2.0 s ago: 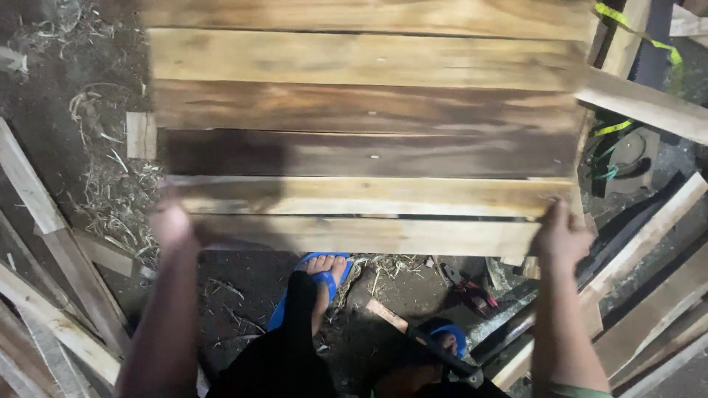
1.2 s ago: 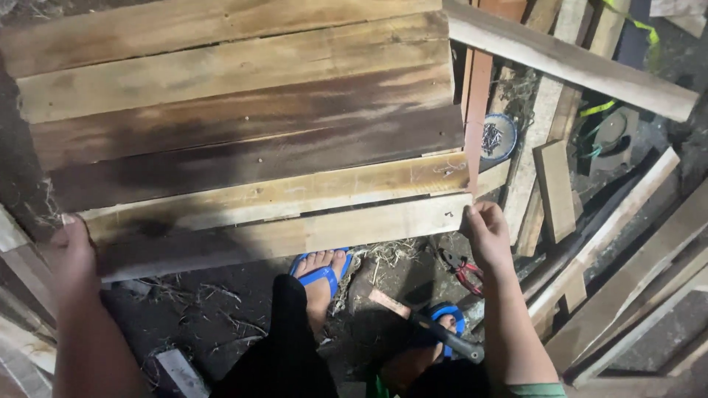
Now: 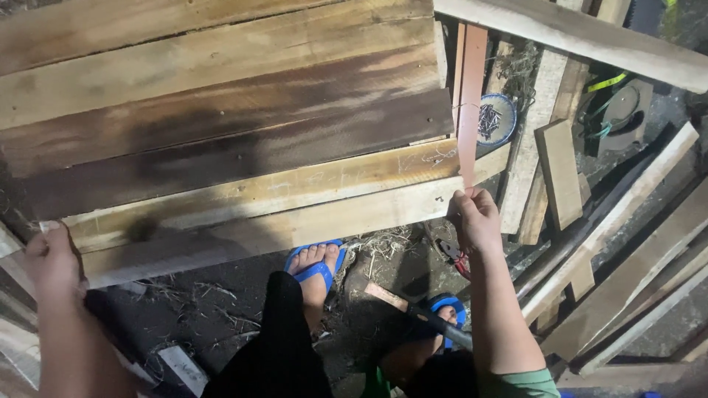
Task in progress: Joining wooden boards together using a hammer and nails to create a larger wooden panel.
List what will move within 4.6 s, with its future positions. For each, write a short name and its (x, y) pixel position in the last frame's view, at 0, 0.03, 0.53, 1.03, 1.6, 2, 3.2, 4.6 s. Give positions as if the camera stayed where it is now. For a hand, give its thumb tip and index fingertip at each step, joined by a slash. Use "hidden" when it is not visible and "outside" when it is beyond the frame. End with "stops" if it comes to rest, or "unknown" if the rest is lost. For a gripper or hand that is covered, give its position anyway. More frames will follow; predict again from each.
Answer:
wooden plank panel: (238, 124) (238, 124) (238, 127) (236, 126) (239, 126) (238, 121) (288, 129) (199, 118)
left hand: (50, 224)/(64, 238) (51, 225)/(64, 237) (53, 227)/(65, 240) (50, 231)/(63, 244) (47, 232)/(53, 240) (269, 177)/(272, 154) (403, 204)/(440, 163) outside/(11, 270)
right hand: (462, 195)/(461, 196) (462, 194)/(461, 196) (463, 196)/(461, 196) (461, 192)/(457, 197) (453, 189)/(453, 171) (455, 177)/(451, 169) (475, 138)/(466, 143) (428, 88)/(418, 102)

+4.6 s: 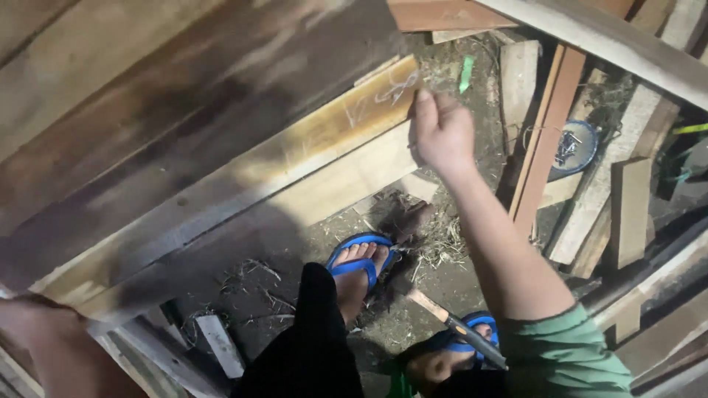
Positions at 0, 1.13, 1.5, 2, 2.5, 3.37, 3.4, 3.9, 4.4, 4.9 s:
wooden plank panel: (188, 130) (159, 117) (165, 112) (153, 104) (156, 100) (167, 111) (165, 107) (155, 104) (158, 114) (156, 114)
claw hammer: (447, 317) (447, 317) (447, 317) (447, 317) (447, 317) (450, 294) (450, 291) (451, 299) stops
left hand: outside/(47, 262) (7, 331)/(4, 293) outside/(17, 272) (286, 154)/(280, 134) (366, 164)/(378, 126) (374, 149)/(381, 128) (373, 149)/(381, 127) (381, 163)/(374, 107) (384, 158)/(381, 111) (388, 163)/(383, 114)
right hand: (424, 96)/(415, 111) (396, 74)/(392, 88) (391, 78)/(393, 88) (389, 87)/(410, 80) (408, 101)/(419, 81) (431, 287)/(434, 278) (428, 288)/(431, 275) (415, 115)/(421, 108) (411, 116)/(425, 108) (404, 112)/(417, 109)

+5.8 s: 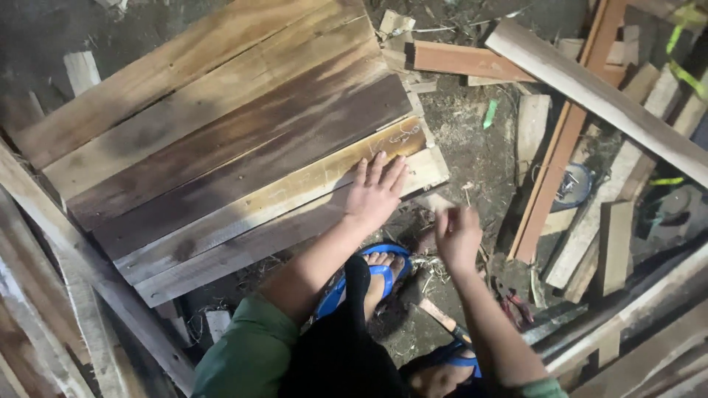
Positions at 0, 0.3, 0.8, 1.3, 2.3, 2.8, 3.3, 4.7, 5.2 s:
wooden plank panel: (238, 142) (244, 150) (258, 149) (258, 152) (237, 141) (235, 145) (234, 153) (261, 158) (245, 161)
claw hammer: (452, 328) (452, 328) (465, 334) (477, 309) (452, 216) (454, 218) (442, 217) (460, 264) (460, 264)
left hand: (394, 201)/(405, 168) (395, 195)/(402, 169) (393, 202)/(404, 166) (392, 201)/(402, 165) (390, 194)/(404, 167) (372, 176)/(389, 156) (392, 189)/(404, 171) (388, 194)/(404, 169) (388, 191)/(403, 164)
right hand: (437, 210)/(448, 212) (430, 324)/(440, 312) (449, 323)/(452, 310) (465, 303)/(478, 293) (441, 230)/(447, 222) (439, 228)/(449, 214) (437, 229)/(446, 237) (514, 290)/(520, 291) (499, 305)/(510, 303)

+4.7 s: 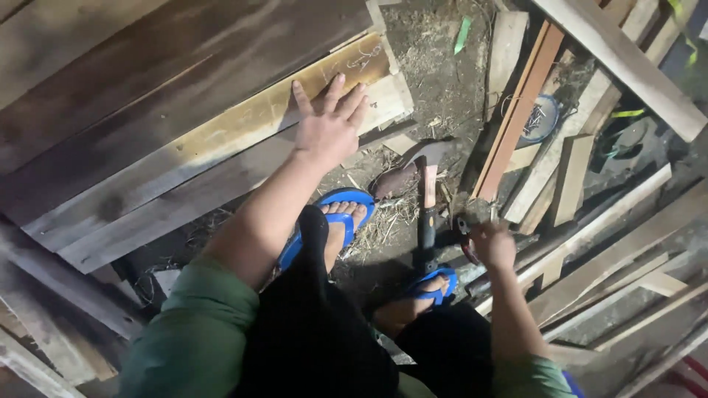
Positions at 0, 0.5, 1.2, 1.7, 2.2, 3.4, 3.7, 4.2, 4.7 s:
wooden plank panel: (183, 88) (161, 92) (150, 90) (154, 94) (153, 93) (153, 91) stops
red-handled pliers: (469, 241) (473, 237) (405, 140) (389, 136) (388, 132) (392, 131) (392, 132) (391, 131) (424, 116)
right hand: (475, 231)/(480, 231) (459, 246)/(470, 242) (396, 172)/(409, 160) (379, 162)/(392, 150) (391, 158)/(400, 133) (395, 155)/(414, 139) (396, 157)/(414, 139) (394, 157)/(413, 139) (409, 125)/(424, 119)

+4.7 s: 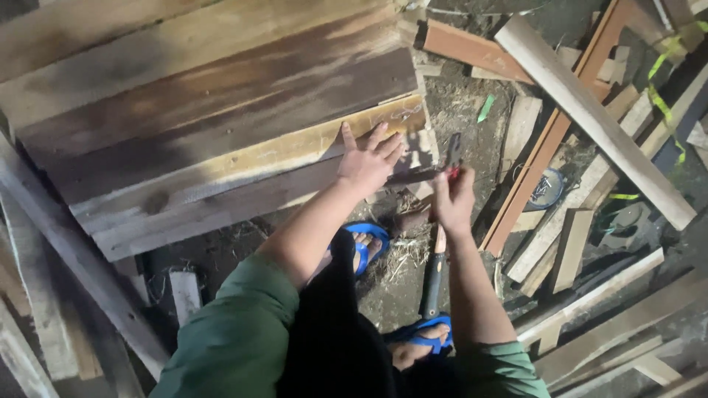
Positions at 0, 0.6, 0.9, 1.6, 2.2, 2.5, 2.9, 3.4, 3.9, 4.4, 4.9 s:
claw hammer: (439, 253) (439, 253) (441, 252) (462, 246) (427, 196) (426, 187) (426, 196) (430, 190) (436, 198) (431, 198) (438, 194)
red-handled pliers: (452, 168) (481, 173) (477, 168) stops
right hand: (436, 174)/(449, 171) (470, 191)/(490, 177) (436, 239)/(451, 235) (458, 241)/(459, 235) (414, 193)/(421, 199) (414, 197)/(422, 198) (422, 202)/(424, 212) (420, 197)/(426, 204) (426, 196)/(430, 199) (422, 204)/(423, 214) (425, 202)/(426, 206)

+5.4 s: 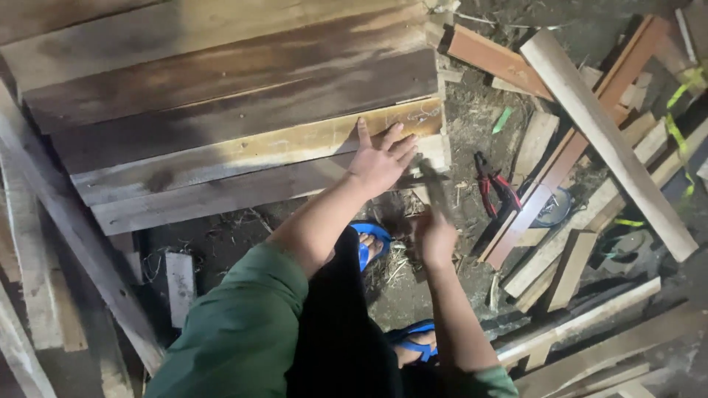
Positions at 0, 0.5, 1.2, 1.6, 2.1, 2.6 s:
claw hammer: (435, 205) (436, 203) (453, 207) (453, 202) (433, 207) (434, 283)
right hand: (430, 212)/(433, 220) (426, 207)/(429, 206) (437, 211)/(439, 213) (438, 210)/(439, 207) (428, 211)/(429, 213) (420, 258)/(428, 252)

